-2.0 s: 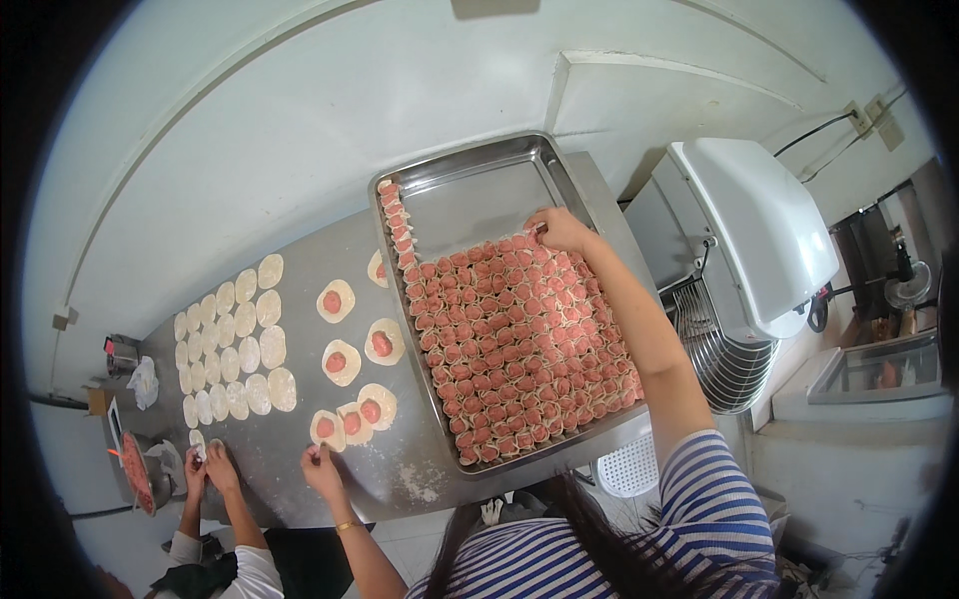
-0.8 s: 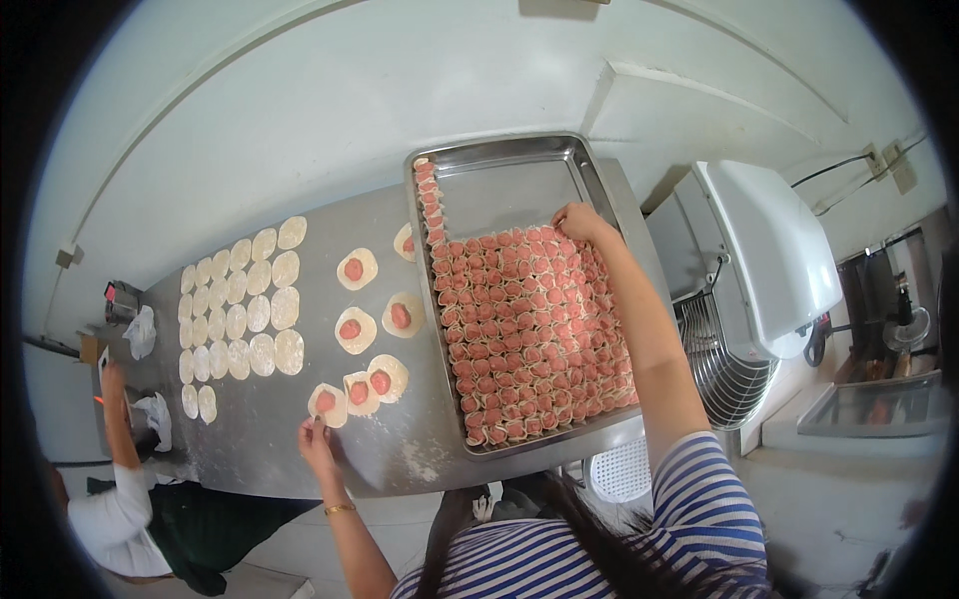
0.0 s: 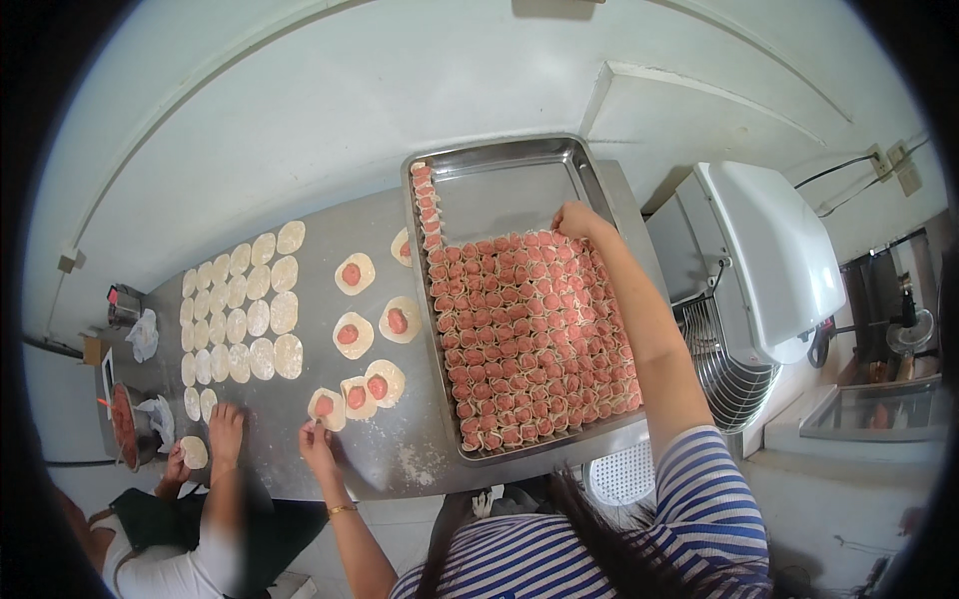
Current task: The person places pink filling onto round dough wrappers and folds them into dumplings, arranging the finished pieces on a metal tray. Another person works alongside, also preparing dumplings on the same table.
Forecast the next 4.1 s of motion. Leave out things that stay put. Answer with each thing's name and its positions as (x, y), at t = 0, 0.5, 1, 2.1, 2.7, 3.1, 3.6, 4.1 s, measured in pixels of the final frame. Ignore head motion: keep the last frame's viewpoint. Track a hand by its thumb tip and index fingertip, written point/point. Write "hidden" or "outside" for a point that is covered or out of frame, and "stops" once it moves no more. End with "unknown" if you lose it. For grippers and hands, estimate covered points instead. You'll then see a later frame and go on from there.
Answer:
dough wrapper with pink filling: (325, 407) (331, 419) (391, 445) (393, 443) (406, 449) (416, 452) (421, 448) (422, 446)
left hand: (318, 421)/(316, 424) (320, 435)/(323, 424) (365, 448)/(369, 438) (392, 454)/(385, 451) (403, 461)/(397, 458) (419, 460)/(409, 451) (427, 456)/(414, 452) (426, 456)/(414, 444)
right hand: (561, 229)/(552, 227) (557, 217)/(550, 195) (393, 427)/(387, 427) (403, 457)/(397, 439) (420, 458)/(408, 444) (429, 445)/(414, 436) (434, 447)/(425, 441) (430, 446)/(423, 441)

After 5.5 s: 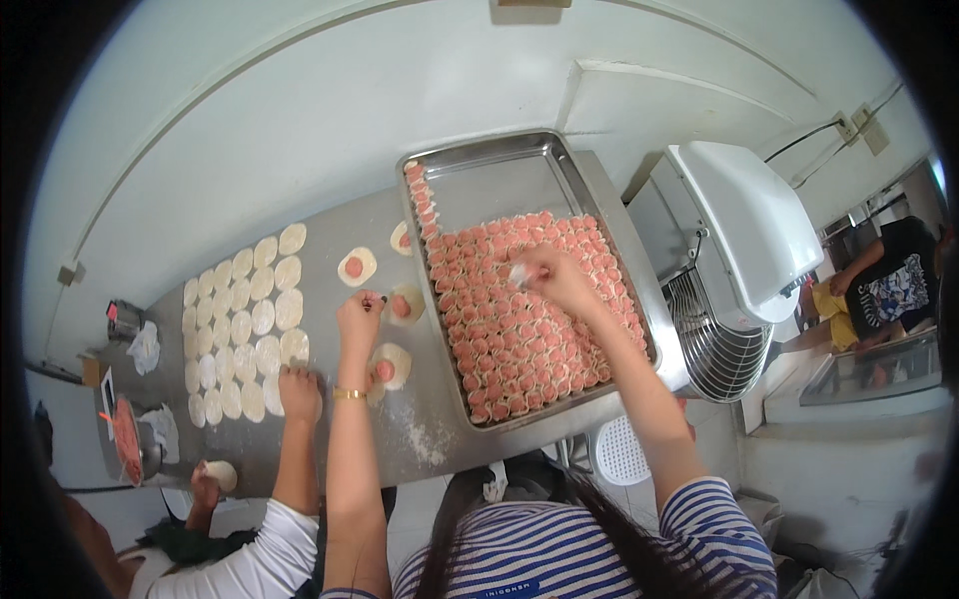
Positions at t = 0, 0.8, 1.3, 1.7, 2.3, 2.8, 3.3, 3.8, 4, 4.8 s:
dough wrapper with pink filling: (523, 274) (556, 216) (557, 220) hidden hidden hidden hidden hidden hidden hidden
dough wrapper with pink filling: (403, 238) (398, 238) (393, 242) (394, 257) (399, 441) (403, 440) (397, 438) (418, 442) stops
left hand: (379, 300)/(375, 299) (391, 257)/(387, 262) (377, 247)/(382, 247) (369, 272)/(378, 268) (383, 440)/(389, 432) (402, 443)/(399, 435) (399, 446)/(390, 436) (423, 445)/(414, 440) (427, 442)/(416, 434) (429, 438)/(417, 432)
right hand: (526, 281)/(515, 259) (564, 221)/(549, 215) (567, 220)/(550, 215) (523, 216)/(513, 210) (415, 422)/(416, 418) (425, 432)/(417, 421) (426, 428)/(419, 416) (435, 434)/(427, 421) (435, 428)/(425, 419) (435, 426)/(425, 419)

